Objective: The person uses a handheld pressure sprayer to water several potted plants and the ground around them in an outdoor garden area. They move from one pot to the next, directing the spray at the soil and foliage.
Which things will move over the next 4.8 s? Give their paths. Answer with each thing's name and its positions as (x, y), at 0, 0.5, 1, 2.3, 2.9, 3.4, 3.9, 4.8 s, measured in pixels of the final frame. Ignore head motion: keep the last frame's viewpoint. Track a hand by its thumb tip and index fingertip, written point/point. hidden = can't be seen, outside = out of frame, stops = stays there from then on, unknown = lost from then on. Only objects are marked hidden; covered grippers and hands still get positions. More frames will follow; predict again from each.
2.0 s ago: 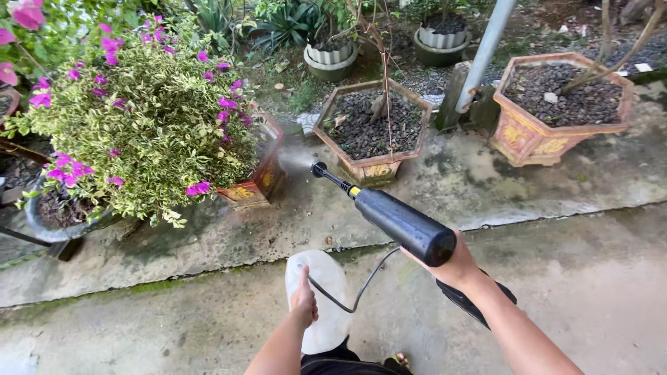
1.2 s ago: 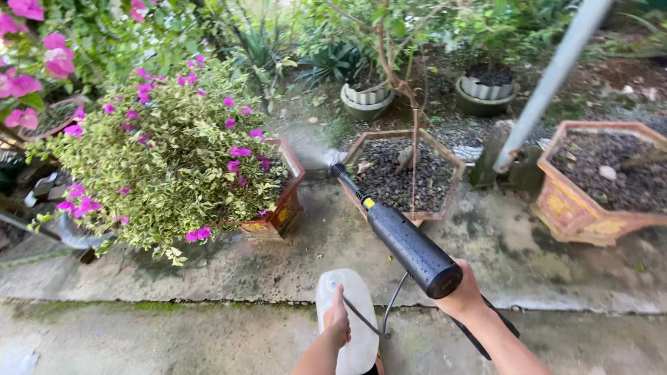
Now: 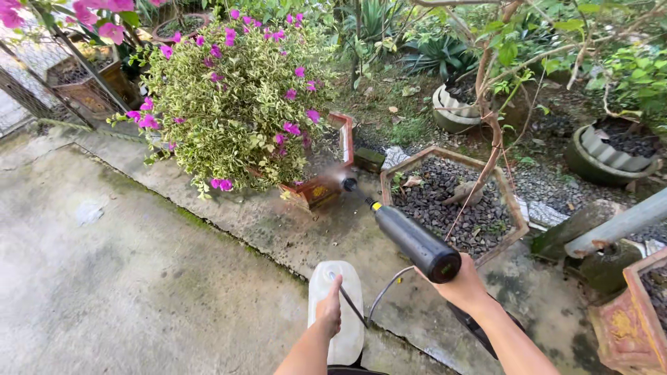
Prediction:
black cordless pressure sprayer with hose: (414, 240) (469, 236) (473, 243) (490, 277) (441, 273) (415, 239) (400, 244) (416, 252)
white plastic water jug: (336, 310) (353, 306) (369, 307) (378, 308) (341, 274) (318, 253) (321, 255) (327, 278)
left hand: (341, 273)/(336, 303) (358, 268)/(349, 298) (377, 272)/(365, 300) (383, 267)/(368, 295) (349, 241)/(335, 264) (331, 221)/(318, 243) (338, 226)/(324, 247) (343, 246)/(328, 271)
right hand: (422, 272)/(431, 264) (472, 274)/(477, 269) (476, 283)/(482, 273) (493, 311)/(500, 302) (440, 304)/(445, 301) (405, 272)/(408, 272) (387, 272)/(391, 266) (399, 276)/(405, 269)

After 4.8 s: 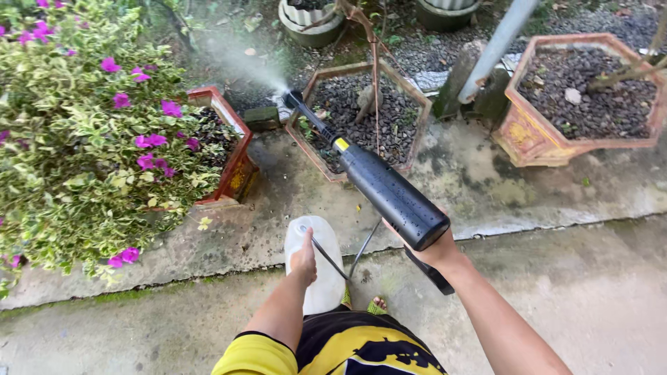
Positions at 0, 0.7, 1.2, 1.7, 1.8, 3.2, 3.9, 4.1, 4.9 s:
black cordless pressure sprayer with hose: (392, 194) (376, 194) (390, 213) (425, 234) (427, 235) (328, 176) (283, 178) (275, 172) (279, 177)
white plastic water jug: (315, 264) (317, 272) (324, 272) (362, 269) (371, 270) (278, 221) (233, 226) (219, 226) (217, 228)
left hand: (309, 226)/(311, 257) (311, 235)/(317, 263) (330, 237)/(327, 264) (383, 243)/(363, 266) (391, 244)/(371, 267) (281, 185)/(278, 216) (237, 191)/(234, 225) (224, 193)/(224, 226) (238, 209)/(235, 223)
right hand: (390, 225)/(392, 216) (382, 226)/(385, 218) (398, 244)/(397, 240) (422, 266)/(427, 260) (424, 266)/(428, 260) (323, 208)/(332, 194) (279, 208)/(287, 195) (271, 205)/(282, 193) (271, 211)/(284, 204)

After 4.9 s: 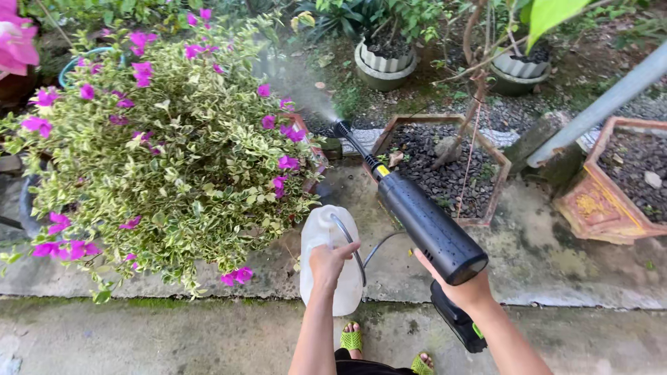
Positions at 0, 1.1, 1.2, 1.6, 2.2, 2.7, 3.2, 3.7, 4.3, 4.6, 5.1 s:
black cordless pressure sprayer with hose: (428, 225) (450, 257) (449, 257) (521, 302) outside outside outside outside outside outside outside
white plastic water jug: (331, 260) (360, 279) (364, 281) (398, 306) outside outside (549, 348) (563, 360) outside (595, 362) (586, 323)
left hand: (357, 246)/(347, 258) (373, 252)/(377, 260) (378, 257)/(380, 264) (419, 283)/(417, 290) (535, 361)/(525, 368) (568, 359)/(557, 367) (563, 314)/(553, 324) (570, 324)/(562, 334) (589, 347)/(585, 360) (599, 324)/(591, 335) (601, 296)/(585, 305)
right hand: (419, 259)/(428, 253) (439, 286)/(440, 277) (443, 293)/(441, 284) (512, 335)/(526, 328) outside outside outside outside outside outside outside

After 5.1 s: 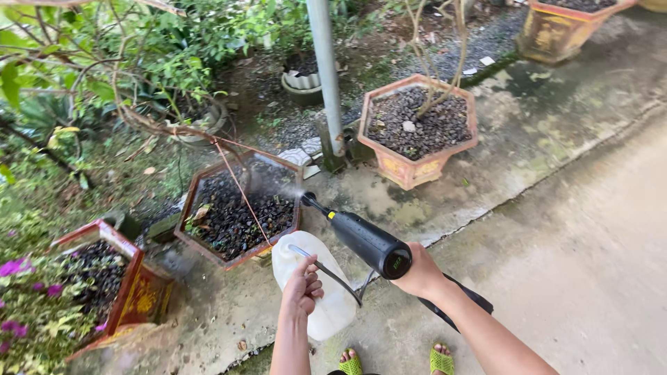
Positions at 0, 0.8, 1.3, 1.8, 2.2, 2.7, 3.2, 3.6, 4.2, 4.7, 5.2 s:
black cordless pressure sprayer with hose: (369, 243) (398, 315) (420, 342) (412, 330) (391, 313) (364, 302) (364, 293) (433, 291) (587, 290) (638, 300) (622, 225)
white plastic water jug: (314, 283) (327, 299) (332, 311) (315, 314) (297, 308) (280, 311) (281, 318) (320, 308) (435, 269) (476, 254) (461, 221)
left hand: (314, 256)/(312, 268) (339, 280)/(331, 288) (343, 294)/(333, 301) (318, 291)/(306, 303) (303, 286)/(291, 302) (294, 295)/(276, 312) (292, 296)/(275, 311) (324, 281)/(310, 298) (436, 238)/(416, 254) (483, 222)/(458, 235) (467, 191)/(447, 207)
right hand: (389, 268)/(392, 262) (414, 354)/(419, 350) outside/(442, 373) (433, 368)/(435, 353) (413, 346)/(416, 336) (384, 334)/(387, 323) (384, 322)/(385, 311) (453, 321)/(461, 322) (600, 332)/(606, 331) (657, 340)/outside (642, 257)/(641, 247)

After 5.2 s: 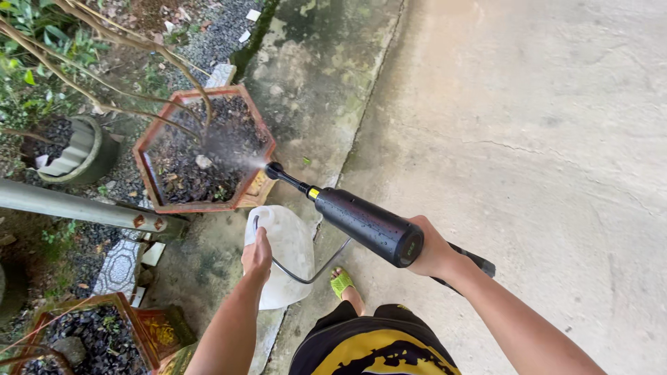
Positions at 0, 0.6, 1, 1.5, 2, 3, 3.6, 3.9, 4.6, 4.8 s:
black cordless pressure sprayer with hose: (367, 225) (352, 188) (355, 172) (352, 164) (340, 144) (330, 139) (301, 164) (292, 171) (321, 168) (330, 155)
white plastic water jug: (279, 255) (256, 239) (267, 247) (279, 257) (273, 258) (262, 223) (252, 254) (246, 268) (259, 249) (271, 237)
left hand: (262, 227)/(262, 247) (236, 213)/(240, 234) (242, 227)/(255, 248) (253, 242)/(260, 262) (251, 237)/(262, 258) (247, 193)/(251, 213) (235, 227)/(243, 247) (230, 239)/(239, 259) (254, 221)/(257, 242) (263, 210)/(266, 231)
right hand: (392, 250)/(388, 239) (378, 209)/(379, 203) (383, 188)/(384, 183) (376, 179)/(376, 175) (358, 165)/(362, 159) (350, 168)/(351, 165) (323, 183)/(326, 177) (314, 189)/(313, 183) (339, 188)/(340, 179) (348, 173)/(349, 165)

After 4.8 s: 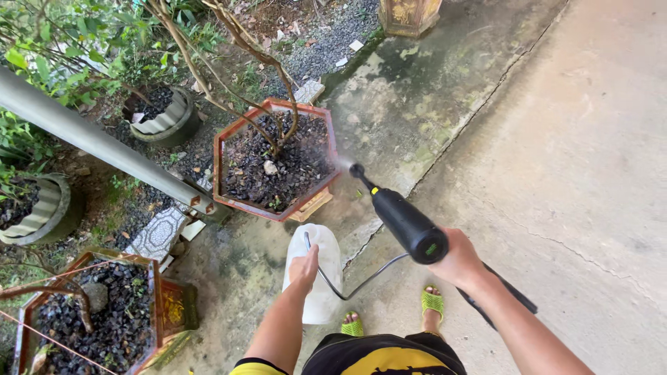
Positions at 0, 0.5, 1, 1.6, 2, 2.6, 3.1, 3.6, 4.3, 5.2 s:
black cordless pressure sprayer with hose: (409, 224) (419, 196) (414, 190) (374, 183) (376, 161) (419, 139) (456, 107) (443, 103) (418, 86) (453, 53)
white plastic water jug: (314, 273) (347, 255) (351, 262) (329, 277) (313, 250) (352, 219) (406, 193) (410, 185) (380, 183) (425, 149)
left hand: (316, 244)/(310, 264) (340, 228)/(338, 250) (339, 237)/(339, 259) (314, 248)/(320, 269) (304, 222)/(306, 246) (344, 192)/(340, 214) (387, 169)/(393, 190) (383, 165)/(398, 179) (360, 159)/(369, 181) (405, 128)/(412, 149)
right hand: (421, 250)/(425, 241) (444, 217)/(441, 209) (438, 207)/(434, 199) (400, 197)/(399, 189) (399, 178)/(398, 172) (444, 155)/(443, 150) (481, 118)/(478, 112) (470, 108)/(464, 102) (440, 90)/(435, 85) (478, 55)/(469, 51)

